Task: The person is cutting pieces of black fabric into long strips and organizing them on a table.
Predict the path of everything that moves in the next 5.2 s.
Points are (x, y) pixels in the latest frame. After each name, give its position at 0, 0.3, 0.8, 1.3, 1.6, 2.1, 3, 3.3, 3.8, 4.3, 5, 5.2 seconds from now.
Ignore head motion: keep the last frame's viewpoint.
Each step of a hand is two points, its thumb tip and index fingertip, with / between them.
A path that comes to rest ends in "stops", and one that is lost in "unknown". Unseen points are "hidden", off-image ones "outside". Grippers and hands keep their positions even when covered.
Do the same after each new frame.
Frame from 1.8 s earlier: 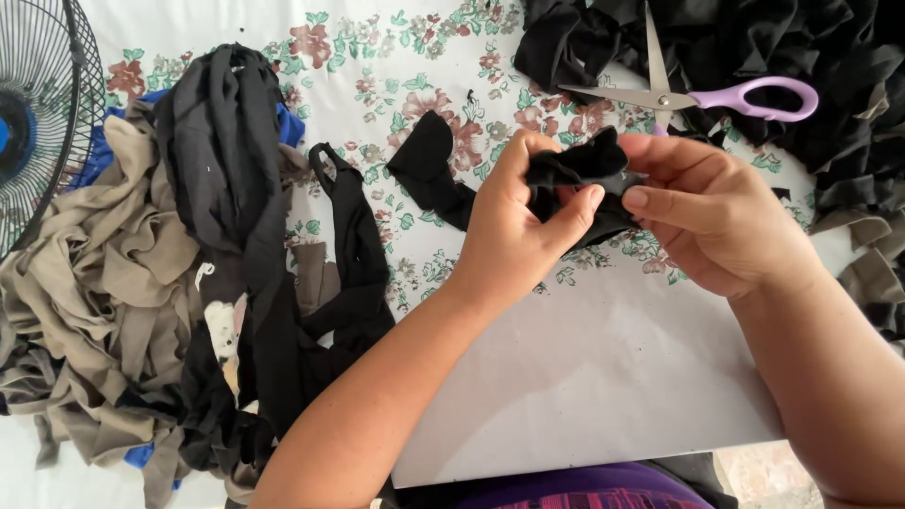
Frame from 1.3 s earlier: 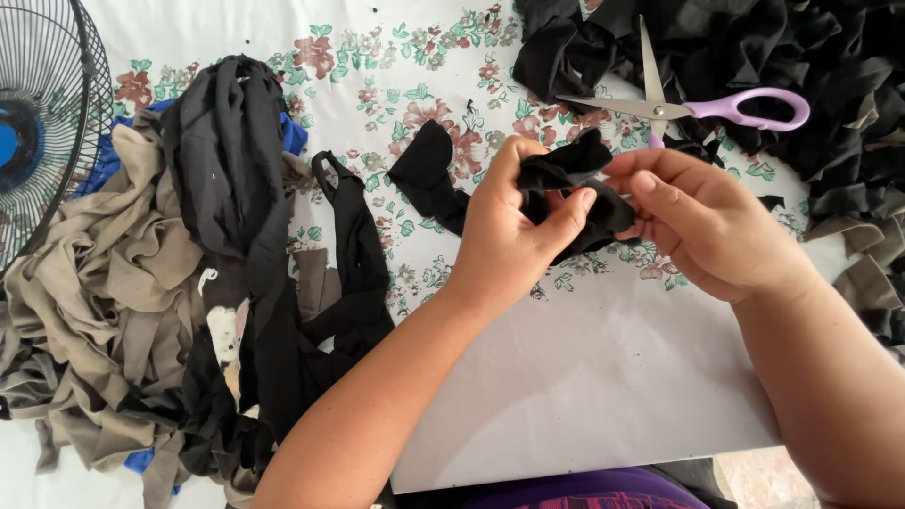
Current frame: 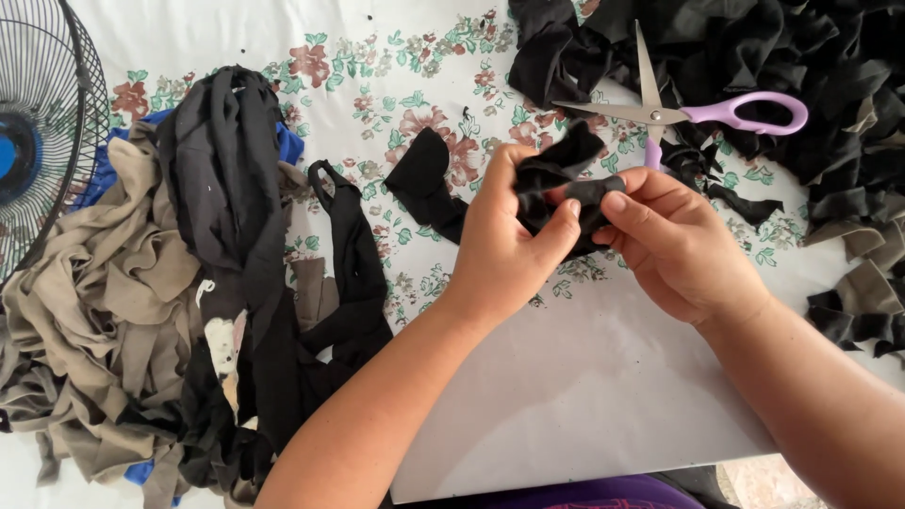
long knotted black fabric strip: (568, 191) (587, 193) (593, 195) (603, 194) (597, 197) (597, 196) (592, 217) (574, 219) (587, 194) (590, 221) (578, 204) (581, 180)
left hand: (576, 206)/(551, 173) (557, 187)/(554, 176) (595, 206)/(569, 191) (594, 207)/(585, 188) (592, 206)/(574, 176) (616, 214)/(590, 171) (592, 212)/(592, 194) (578, 209)/(574, 201) (561, 188)/(553, 179) (582, 211)/(585, 195) (558, 201)/(561, 188) (550, 187)/(551, 181)
right hand: (617, 198)/(613, 189) (649, 169)/(651, 165) (646, 194)/(643, 188) (671, 168)/(671, 158) (633, 196)/(639, 181) (636, 192)/(635, 188) (619, 212)/(622, 204) (594, 231)/(593, 219) (882, 74)/(849, 96) (620, 203)/(615, 196) (613, 204)/(609, 182) (647, 156)/(669, 155)

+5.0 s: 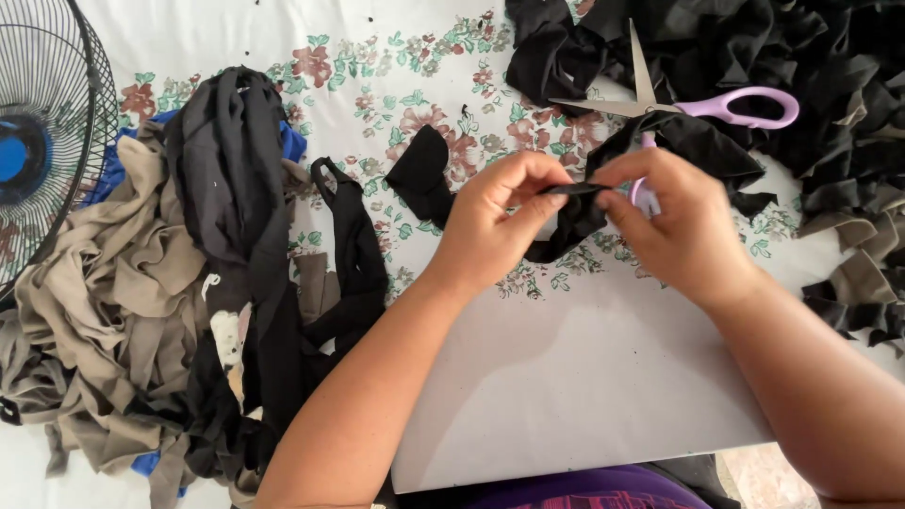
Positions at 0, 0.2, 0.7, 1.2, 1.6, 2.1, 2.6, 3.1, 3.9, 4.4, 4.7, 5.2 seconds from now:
purple-handled scissors: (665, 109) (665, 109) (665, 109) (665, 109) (665, 109) (665, 109) (665, 109) (665, 109) (665, 109) (665, 109) (665, 109) (686, 140)
long knotted black fabric strip: (580, 201) (583, 177) (566, 217) (556, 201) (572, 219) (536, 256) (599, 221) (576, 215) (516, 92) (443, 137) (363, 299) (404, 332)
left hand: (560, 198)/(563, 185) (552, 184)/(553, 178) (547, 207)/(552, 204) (525, 161)/(518, 158) (576, 191)/(552, 190) (564, 161)/(488, 197) (610, 247)/(617, 181) (548, 191)/(569, 182) (298, 86)/(308, 72) (354, 60)/(369, 35) (149, 31)/(170, 15) (343, 110)/(331, 87)
right hand: (614, 201)/(611, 178) (648, 153)/(671, 152) (600, 221)/(590, 223) (627, 226)/(622, 231) (585, 229)/(581, 195) (554, 318)/(590, 320) (613, 204)/(599, 223) (586, 230)/(596, 258) (784, 134)/(759, 154) (467, 231)/(484, 172) (399, 452)/(397, 387) (667, 142)/(703, 82)

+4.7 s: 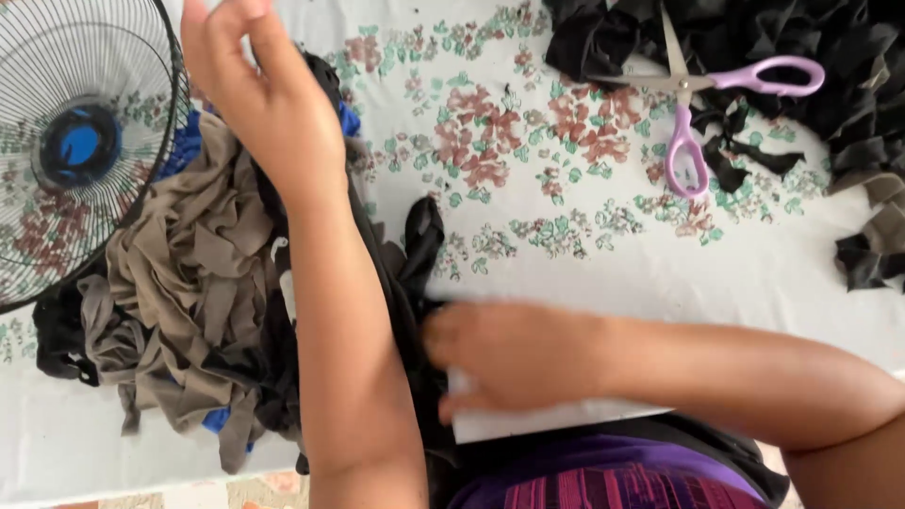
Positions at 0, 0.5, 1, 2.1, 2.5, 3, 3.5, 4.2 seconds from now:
purple-handled scissors: (696, 86) (703, 120) (745, 104) (728, 168) stops
long knotted black fabric strip: (410, 269) (447, 299) (447, 299) hidden hidden hidden hidden hidden
short black fabric strip: (587, 40) (587, 40) (587, 40) (587, 105) (549, 131) (469, 40) (492, 22) (509, 16)
left hand: (252, 22)/(263, 13) (390, 104)/(383, 81) (574, 10)/(557, 14) (536, 121)/(561, 120) (531, 125)/(546, 100) (474, 95)/(436, 30) (494, 106)/(504, 47) (457, 59)/(517, 48)
right hand: (446, 408)/(441, 352) (685, 127)/(715, 71) (720, 109)/(722, 100) (542, 224)/(524, 201) (580, 244)/(570, 249) (686, 59)/(700, 14) (534, 65)/(528, 14) (506, 214)/(485, 189)

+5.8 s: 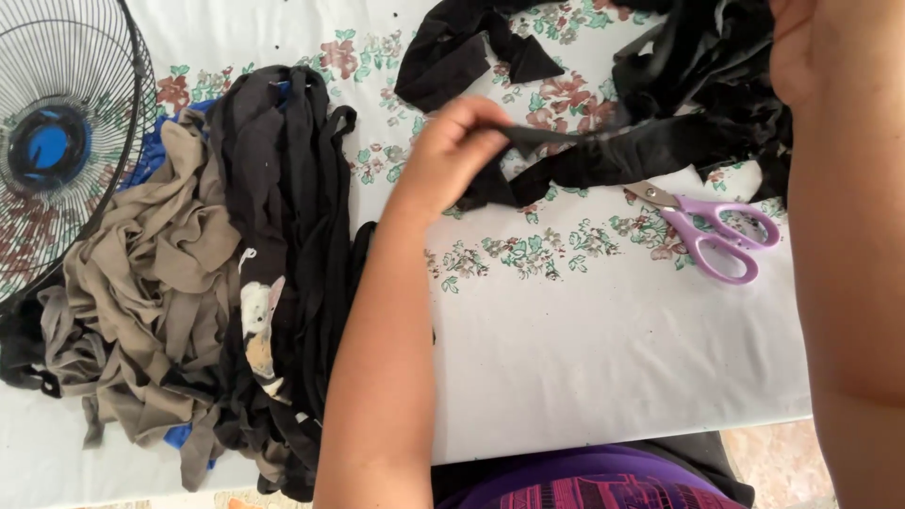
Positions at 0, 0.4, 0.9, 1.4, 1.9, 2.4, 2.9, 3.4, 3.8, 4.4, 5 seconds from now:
wide hemmed black fabric strip: (573, 148) (470, 158) (424, 210) (412, 177) (536, 161) (523, 201) (554, 210) (556, 199) (538, 260) (552, 266) (547, 276)
left hand: (505, 144)/(511, 124) (384, 75)/(419, 57) (341, 105)/(367, 117) (377, 88)/(406, 95) (492, 190)/(544, 167) (543, 165)/(555, 145) (591, 165)/(586, 158) (582, 159)/(582, 148) (556, 194)/(554, 184) (553, 213)/(544, 204) (570, 226)/(552, 205)
right hand: outside (688, 73)/(700, 50) (649, 61)/(654, 53) (620, 102)/(616, 70) outside/(612, 35) (618, 137)/(614, 121) (627, 183)/(635, 130) (566, 254)/(548, 203) (599, 225)/(570, 232) (602, 221)/(604, 160) (627, 188)/(638, 181)

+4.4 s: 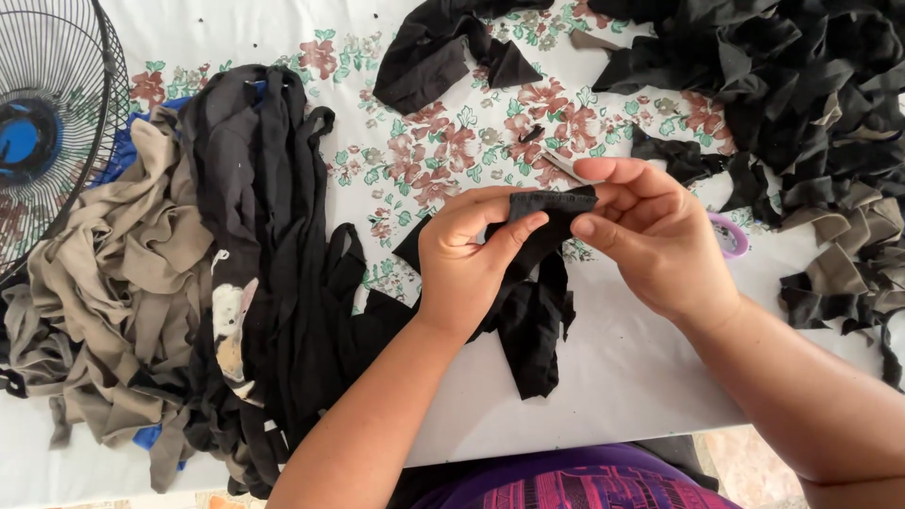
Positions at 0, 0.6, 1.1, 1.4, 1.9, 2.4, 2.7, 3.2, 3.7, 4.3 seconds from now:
purple-handled scissors: (651, 209) (651, 209) (651, 209) (619, 214) (536, 208) (513, 227) (515, 227) (517, 228) (527, 231) (555, 225)
wide hemmed black fabric strip: (534, 269) (529, 278) (475, 261) (471, 274) (443, 253) (453, 248) (456, 247) (452, 248) (448, 258) (444, 257)
left hand: (537, 216)/(528, 207) (553, 228)/(536, 207) (436, 147)/(448, 145) (442, 152)/(442, 149) (373, 129)/(385, 122) (399, 138)/(404, 132) (412, 142)/(415, 123) (390, 137)/(414, 137) (414, 140)/(440, 156) (415, 141)/(435, 181)
right hand: (585, 225)/(589, 164) (610, 193)/(622, 186) (662, 221)/(680, 194) (660, 253)/(676, 228) (568, 269)/(562, 242) (532, 281)/(535, 270) (541, 280)/(533, 264) (535, 277)/(544, 271) (549, 277)/(564, 271) (587, 268)/(588, 262)

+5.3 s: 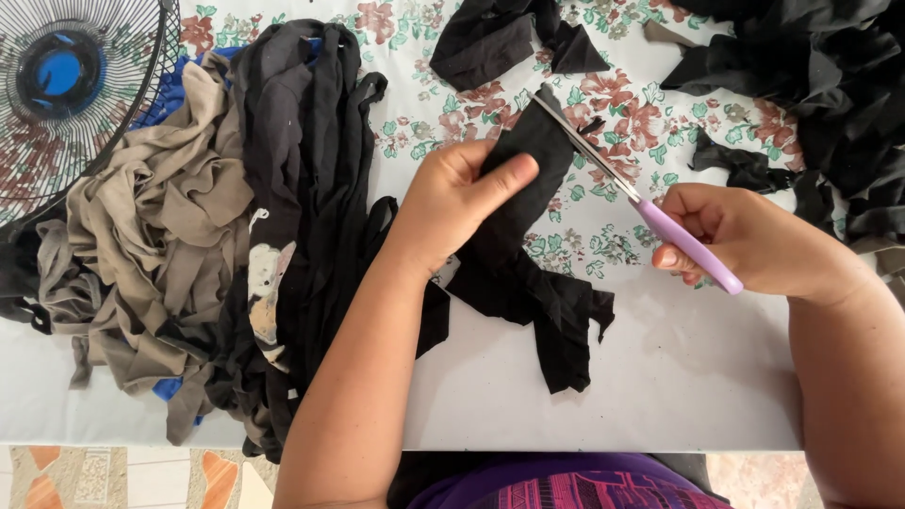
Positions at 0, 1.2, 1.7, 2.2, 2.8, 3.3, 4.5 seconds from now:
purple-handled scissors: (641, 205) (630, 222) (634, 229) (627, 234) (628, 239) (628, 238) (631, 252)
wide hemmed black fabric strip: (501, 243) (494, 254) (491, 254) (491, 257) (490, 262) (491, 259) (496, 267)
left hand: (533, 170)/(534, 182) (507, 163)/(520, 174) (515, 187)/(519, 179) (520, 186)/(524, 183) (519, 201)/(515, 201) (515, 199)/(514, 198) (530, 229)/(535, 225)
right hand: (653, 255)/(652, 244) (643, 273)/(654, 255) (652, 276)/(684, 262) (646, 285)/(655, 267) (647, 285)/(657, 263) (646, 280)/(665, 267) (651, 297)/(672, 281)

